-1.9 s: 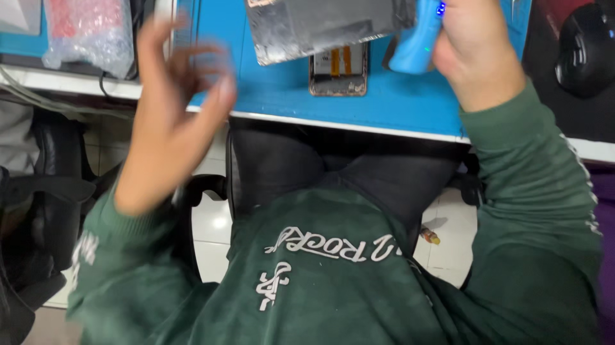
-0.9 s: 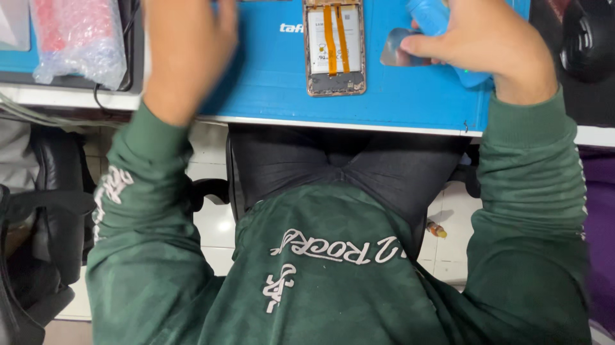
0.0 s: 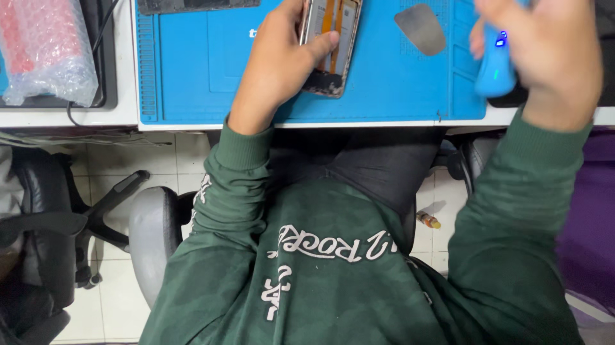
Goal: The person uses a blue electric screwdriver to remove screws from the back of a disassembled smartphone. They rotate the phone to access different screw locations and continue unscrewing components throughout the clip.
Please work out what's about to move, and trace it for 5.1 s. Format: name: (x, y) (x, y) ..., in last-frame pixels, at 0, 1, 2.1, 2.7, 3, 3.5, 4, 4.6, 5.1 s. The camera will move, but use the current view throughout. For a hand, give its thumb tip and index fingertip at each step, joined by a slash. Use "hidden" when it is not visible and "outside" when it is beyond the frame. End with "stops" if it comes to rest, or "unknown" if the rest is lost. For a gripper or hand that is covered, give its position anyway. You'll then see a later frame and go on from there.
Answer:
opened Samsung smartphone: (332, 34) (203, 19) (219, 2) (245, 2) outside (282, 2) (294, 7) (306, 12) (317, 12)
blue electric screwdriver: (498, 50) (417, 186) (417, 177) (419, 173) (421, 172) (423, 169) (425, 166) stops
left hand: (337, 33)/outside (214, 30)/(325, 1) (212, 39)/(318, 13) (226, 41)/(334, 18) (228, 43)/(335, 18) (244, 42)/(350, 23) (248, 42)/(357, 29) (255, 44)/(362, 34) (259, 49)/(365, 35)
right hand: (485, 0)/(489, 8) (422, 174)/(388, 154) (422, 173)/(391, 147) (426, 168)/(395, 142) (427, 166)/(397, 141) (432, 165)/(400, 138) (431, 163)/(402, 136) (430, 164)/(402, 137) (431, 160)/(404, 131)

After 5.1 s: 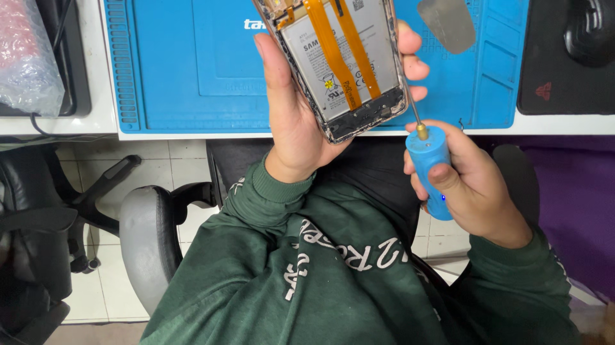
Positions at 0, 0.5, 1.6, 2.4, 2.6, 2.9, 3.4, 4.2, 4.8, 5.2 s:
opened Samsung smartphone: (332, 47) (327, 48) (298, 47) (300, 44) (306, 45) (315, 48) (332, 53) (315, 48) (321, 49) (333, 54)
left hand: (249, 45)/(372, 28) (247, 48)/(369, 26) (209, 49)/(343, 22) (213, 45)/(339, 18) (218, 46)/(348, 21) (228, 50)/(355, 25) (247, 59)/(370, 33) (232, 47)/(357, 25) (237, 51)/(363, 27) (250, 57)/(386, 31)
right hand: (440, 169)/(409, 131) (440, 167)/(409, 132) (423, 182)/(404, 143) (430, 177)/(404, 139) (432, 175)/(405, 139) (435, 173)/(408, 137) (438, 168)/(411, 129) (433, 172)/(405, 134) (434, 174)/(406, 134) (440, 166)/(410, 128)

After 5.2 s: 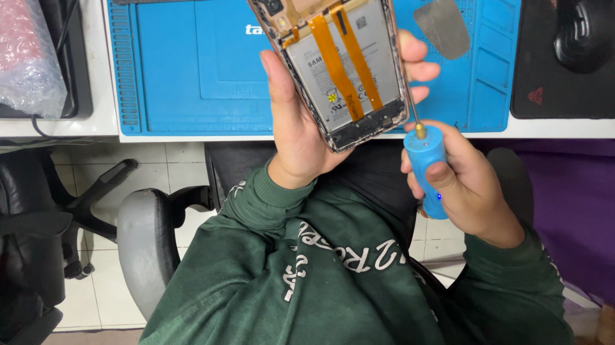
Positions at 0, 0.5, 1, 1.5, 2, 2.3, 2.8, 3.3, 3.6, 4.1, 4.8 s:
opened Samsung smartphone: (332, 58) (317, 63) (319, 66) (326, 70) (331, 72) (341, 75) (331, 77) (323, 76) (309, 73) (308, 75) (321, 76)
left hand: (252, 60)/(383, 36) (248, 50)/(357, 24) (244, 57)/(352, 38) (257, 65)/(364, 48) (265, 68)/(376, 53) (267, 67)/(379, 46) (264, 66)/(368, 44) (257, 70)/(362, 48) (251, 77)/(353, 44) (251, 87)/(361, 42) (264, 94)/(364, 49)
right hand: (437, 167)/(407, 131) (423, 174)/(400, 138) (424, 176)/(399, 140) (428, 172)/(401, 134) (430, 169)/(405, 130) (432, 171)/(405, 132) (428, 172)/(402, 137) (426, 172)/(400, 135) (416, 175)/(400, 139) (418, 178)/(399, 141) (422, 176)/(400, 140)

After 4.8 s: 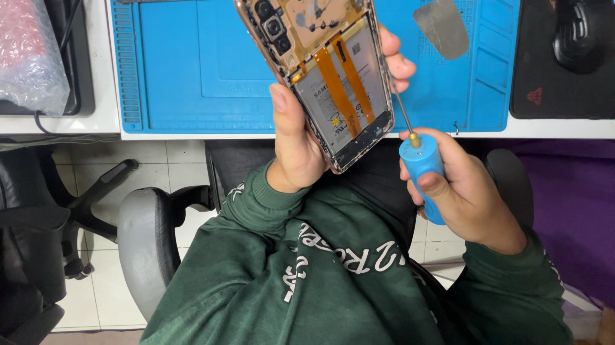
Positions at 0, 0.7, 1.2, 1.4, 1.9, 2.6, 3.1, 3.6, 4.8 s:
opened Samsung smartphone: (322, 74) (324, 77) (330, 79) (332, 80) (344, 81) (346, 78) (346, 84) (359, 90) (316, 83)
left hand: (265, 92)/(365, 48) (269, 94)/(379, 46) (274, 97)/(386, 52) (273, 97)/(394, 58) (271, 69)/(384, 58) (280, 63)/(380, 36) (270, 65)/(380, 49) (292, 69)/(393, 52) (332, 77)/(317, 12)
right hand: (423, 175)/(401, 139) (426, 176)/(401, 139) (429, 174)/(405, 136) (430, 175)/(406, 136) (435, 177)/(413, 133) (433, 176)/(411, 133) (431, 174)/(408, 134) (436, 171)/(415, 128) (413, 183)/(401, 134)

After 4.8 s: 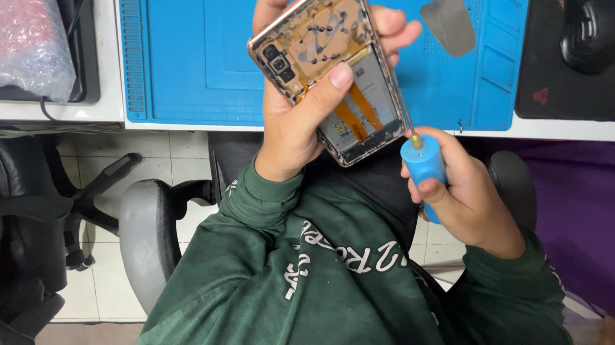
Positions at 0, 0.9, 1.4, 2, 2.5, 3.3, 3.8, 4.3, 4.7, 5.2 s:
opened Samsung smartphone: (329, 77) (334, 81) (333, 82) (336, 84) (351, 81) (350, 82) (349, 81) (353, 84) (359, 86) (337, 77)
blue electric screwdriver: (427, 175) (431, 172) (427, 174) (429, 173) (435, 168) (434, 166) (435, 164) (435, 161) (439, 158) (429, 164)
left hand: (346, 71)/(333, 4) (347, 70)/(361, 32) (347, 69)/(362, 35) (353, 74)/(351, 18) (367, 76)/(339, 8) (371, 65)/(353, 15) (370, 66)/(348, 5) (374, 68)/(365, 17) (380, 74)/(363, 14) (353, 58)/(338, 10)
right hand: (420, 181)/(407, 132) (420, 176)/(411, 135) (419, 178)/(407, 137) (425, 175)/(409, 135) (429, 172)/(415, 132) (422, 168)/(417, 129) (423, 165)/(418, 128) (423, 161)/(419, 124) (427, 161)/(424, 122) (416, 169)/(414, 128)

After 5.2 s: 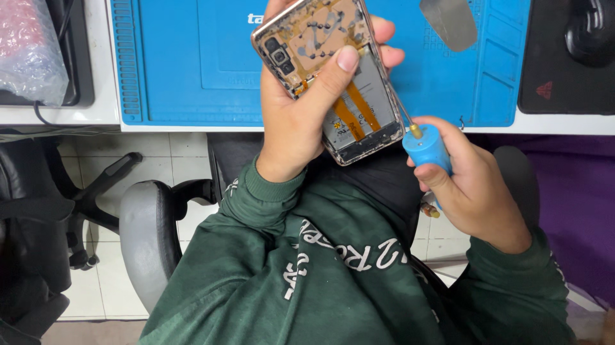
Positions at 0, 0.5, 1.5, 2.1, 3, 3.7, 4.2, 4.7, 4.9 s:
opened Samsung smartphone: (331, 75) (329, 76) (332, 79) (321, 78) (314, 80) (315, 79) (312, 81) (314, 88) (317, 88)
blue electric screwdriver: (429, 161) (425, 162) (426, 165) (415, 170) (388, 182) (389, 180) (388, 181) (397, 180) (395, 181)
left hand: (346, 55)/(330, 5) (342, 51)/(352, 25) (348, 59)/(335, 11) (336, 57)/(318, 8) (328, 61)/(314, 17) (330, 60)/(306, 6) (327, 60)/(305, 4) (331, 65)/(338, 39) (335, 67)/(337, 32)
right hand: (415, 167)/(413, 124) (413, 168)/(407, 127) (413, 170)/(409, 128) (406, 173)/(397, 135) (388, 172)/(367, 147) (393, 167)/(367, 148) (389, 171)/(367, 145) (395, 171)/(375, 145) (395, 170)/(375, 144)

